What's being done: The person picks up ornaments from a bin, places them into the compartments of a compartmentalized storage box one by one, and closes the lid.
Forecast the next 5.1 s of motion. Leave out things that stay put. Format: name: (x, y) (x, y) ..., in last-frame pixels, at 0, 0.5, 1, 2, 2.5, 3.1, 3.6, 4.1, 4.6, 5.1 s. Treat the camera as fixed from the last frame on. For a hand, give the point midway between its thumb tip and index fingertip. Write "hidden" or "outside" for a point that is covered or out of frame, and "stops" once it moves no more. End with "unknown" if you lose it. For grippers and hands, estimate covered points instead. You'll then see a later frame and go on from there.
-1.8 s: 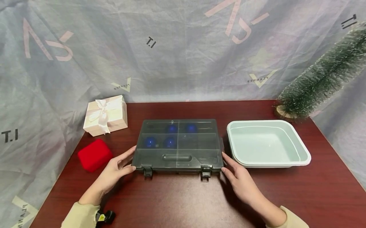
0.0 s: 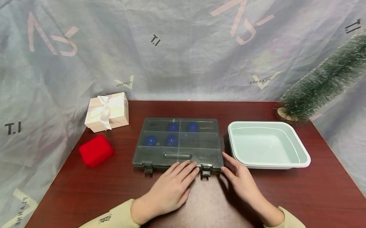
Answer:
left hand: (196, 178) (198, 181) (197, 180) (196, 181) (196, 181) (196, 181) (196, 181) (196, 181) (164, 173) (140, 173)
right hand: (224, 159) (224, 159) (225, 169) (211, 178) (210, 177) (208, 168) stops

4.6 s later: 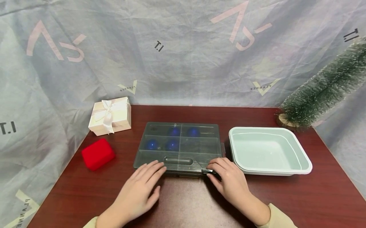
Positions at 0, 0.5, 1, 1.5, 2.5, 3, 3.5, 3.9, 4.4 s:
left hand: (165, 177) (141, 176) (143, 176) (143, 176) (143, 175) (142, 176) stops
right hand: (209, 171) (209, 172) (209, 172) (194, 177) (158, 178) (154, 180) (151, 172) (152, 167) (152, 169)

